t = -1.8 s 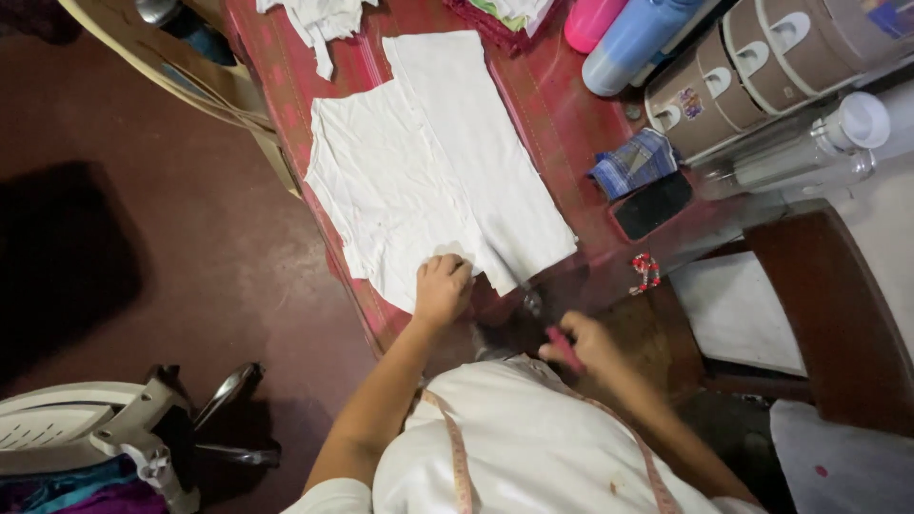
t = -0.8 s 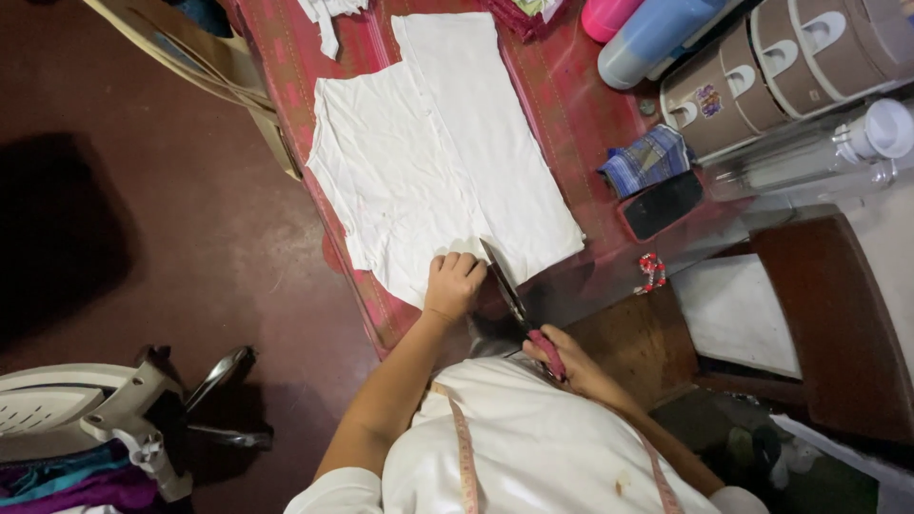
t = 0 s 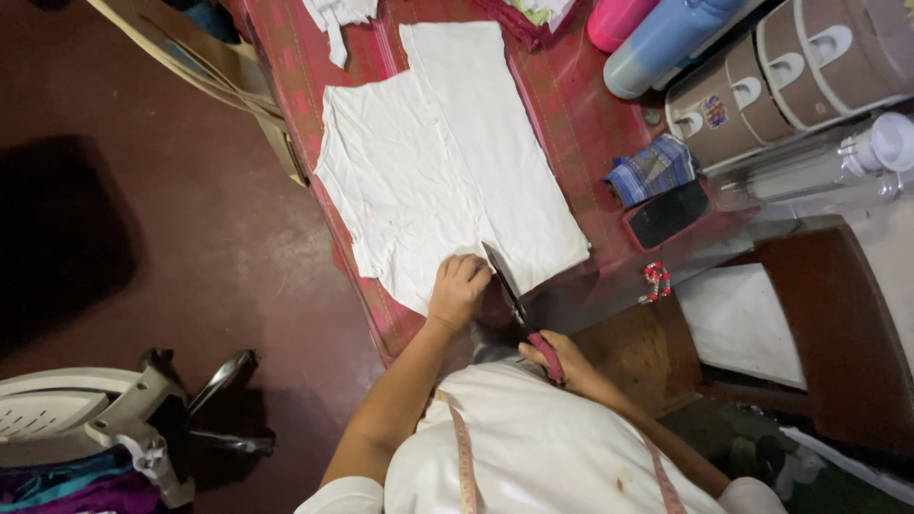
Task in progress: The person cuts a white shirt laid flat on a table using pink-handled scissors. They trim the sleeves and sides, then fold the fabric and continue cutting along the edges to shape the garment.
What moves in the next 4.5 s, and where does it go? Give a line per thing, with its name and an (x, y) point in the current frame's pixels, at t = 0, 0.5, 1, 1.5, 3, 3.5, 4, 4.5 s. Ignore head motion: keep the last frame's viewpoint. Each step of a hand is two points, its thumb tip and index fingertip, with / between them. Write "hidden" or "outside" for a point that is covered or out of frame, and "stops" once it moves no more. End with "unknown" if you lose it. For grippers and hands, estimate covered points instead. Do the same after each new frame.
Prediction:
pink-handled scissors: (521, 317) (511, 289) (508, 270) (497, 261) (470, 200) (466, 197) (454, 169) (452, 157)
left hand: (488, 269)/(489, 271) (489, 269)/(489, 272) (490, 270)/(490, 270) (490, 271)/(489, 270) (454, 262)/(416, 222) stops
right hand: (514, 346)/(536, 354) (508, 313)/(520, 323) (501, 293)/(512, 301) (488, 284)/(504, 294) (458, 213)/(471, 229) (454, 219)/(474, 231) (441, 182)/(464, 200) (442, 170)/(461, 188)

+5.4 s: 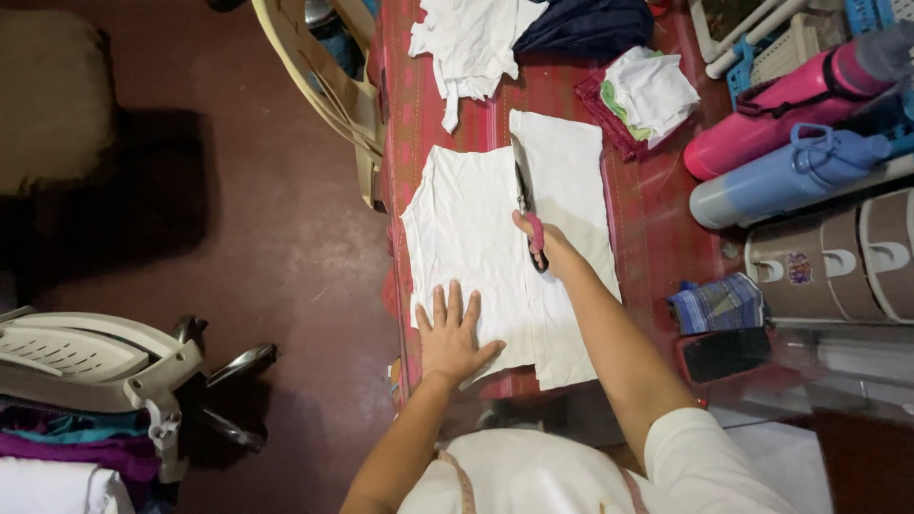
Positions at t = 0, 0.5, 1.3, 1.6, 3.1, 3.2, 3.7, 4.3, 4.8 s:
pink-handled scissors: (527, 206) (533, 203) (527, 201) (592, 368) (560, 402) stops
white shirt piece with collar: (466, 251) (468, 251) (479, 249) (470, 264) (503, 242) (541, 240) (569, 239) (614, 221) (759, 207)
white fabric strip: (574, 221) (574, 221) (574, 221) (574, 221) (574, 221) (574, 221) (574, 221) (574, 221) (556, 244)
left hand: (503, 344)/(476, 293) (505, 345)/(479, 292) (483, 318)/(478, 295) (416, 242)/(425, 216) (508, 133)/(539, 123) (538, 114)/(572, 99) (544, 139)/(548, 145) (641, 196)/(668, 199) (554, 147)/(560, 108)
right hand: (510, 212)/(527, 240) (515, 216)/(530, 231) (510, 218)/(528, 232) (551, 374)/(582, 385) (529, 340)/(543, 343) (567, 355)/(589, 357) (558, 326)/(564, 316) (647, 205)/(653, 208) (724, 226)/(758, 213)

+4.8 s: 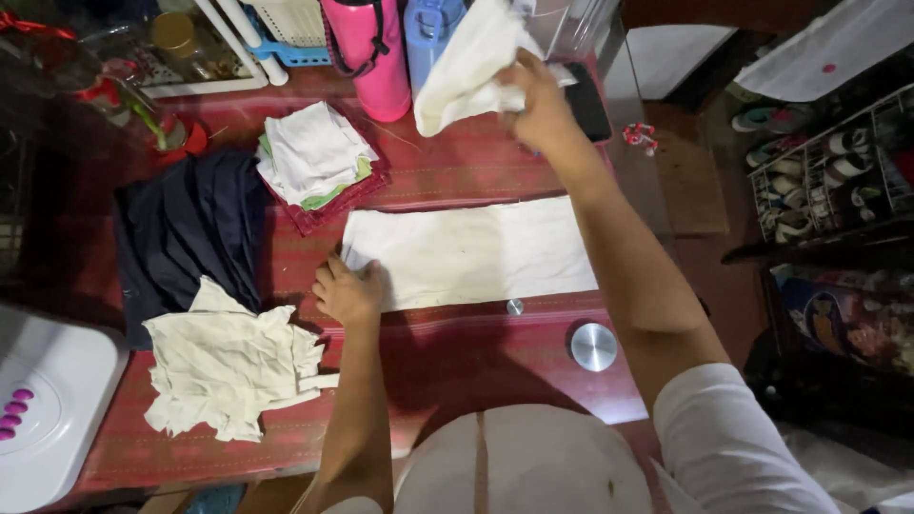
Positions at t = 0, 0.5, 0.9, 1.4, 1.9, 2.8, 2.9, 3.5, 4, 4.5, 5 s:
white shirt piece with collar: (468, 69) (480, 124) (480, 124) (480, 124) (472, 117) (555, 223) (560, 223) (478, 306) (470, 296) stops
white fabric strip: (471, 254) (476, 272) (470, 295) (473, 304) stops
left hand: (376, 263)/(328, 255) (365, 294)/(343, 292) (357, 313)/(329, 305) (454, 310)/(428, 271) (459, 297)/(427, 258) (564, 163)/(577, 154) (566, 186)/(583, 177) (358, 302)/(356, 288) (363, 320)/(354, 277) (390, 336)/(376, 292) (385, 348)/(362, 291)
right hand: (503, 114)/(495, 82) (535, 275)/(547, 238) (556, 303)/(571, 270) (516, 204)/(522, 185) (505, 106)/(511, 73) (558, 307)/(553, 245) (548, 325)/(545, 255) (576, 259)/(573, 244) (572, 247)/(577, 243) (561, 293)/(558, 268) (583, 303)/(582, 262)

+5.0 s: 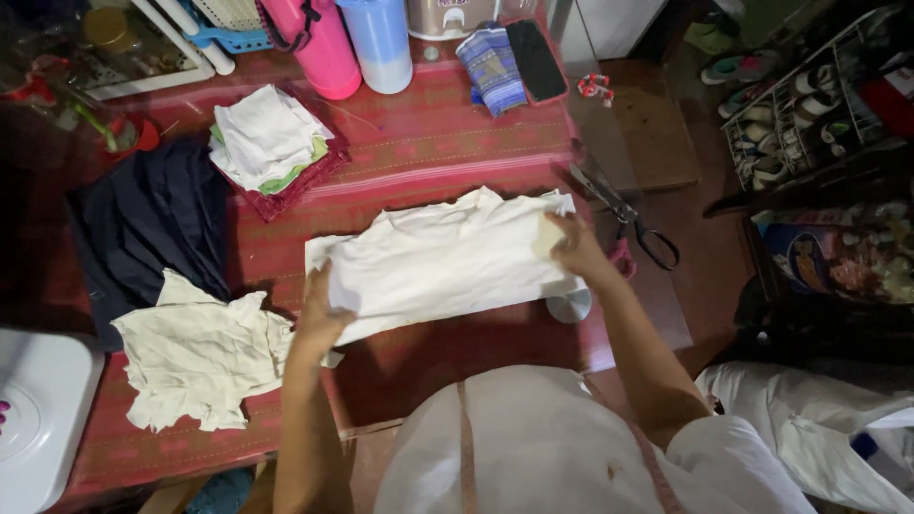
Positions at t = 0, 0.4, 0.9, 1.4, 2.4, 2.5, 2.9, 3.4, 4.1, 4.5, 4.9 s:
white shirt piece with collar: (446, 260) (445, 263) (412, 111) (408, 93) stops
white fabric strip: (323, 250) (323, 250) (323, 250) (323, 250) (323, 250) (323, 250) (450, 272) (444, 268) (444, 146) (435, 169) (435, 169)
left hand: (357, 316)/(328, 262) (358, 319)/(332, 271) (343, 133)/(299, 62) (425, 275)/(403, 243) (424, 273)/(395, 246) (423, 273)/(395, 246) (332, 294)/(298, 285) (329, 301)/(304, 294) (279, 211)/(266, 176) (322, 265)/(295, 259) (351, 293)/(334, 297)
right hand: (551, 253)/(545, 213) (556, 258)/(547, 224) (519, 107)/(514, 39) (501, 247)/(510, 210) (527, 253)/(546, 217) (564, 252)/(589, 231) (575, 266)/(588, 268) (537, 263)/(530, 249) (605, 115)/(605, 102) (569, 191)/(572, 179) (557, 247)/(572, 244)

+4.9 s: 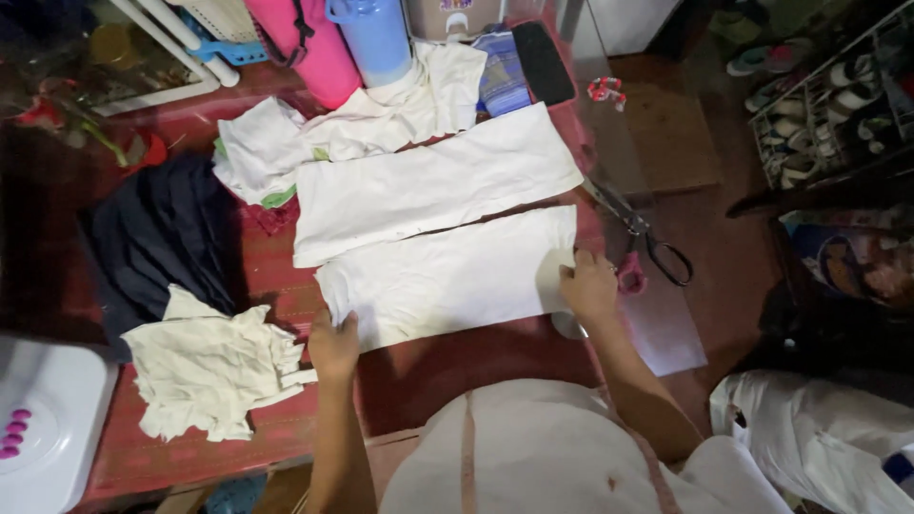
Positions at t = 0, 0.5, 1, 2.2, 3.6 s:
white fabric strip: (450, 280) (447, 299) (456, 288) (442, 303) (441, 294)
left hand: (354, 311)/(337, 313) (342, 342)/(318, 326) (388, 317)/(358, 292) (516, 325)/(507, 288) (491, 253)/(499, 254)
right hand: (563, 265)/(578, 262) (574, 277)/(584, 272) (603, 278)/(604, 262) (566, 269)/(576, 269) (568, 255)/(572, 250)

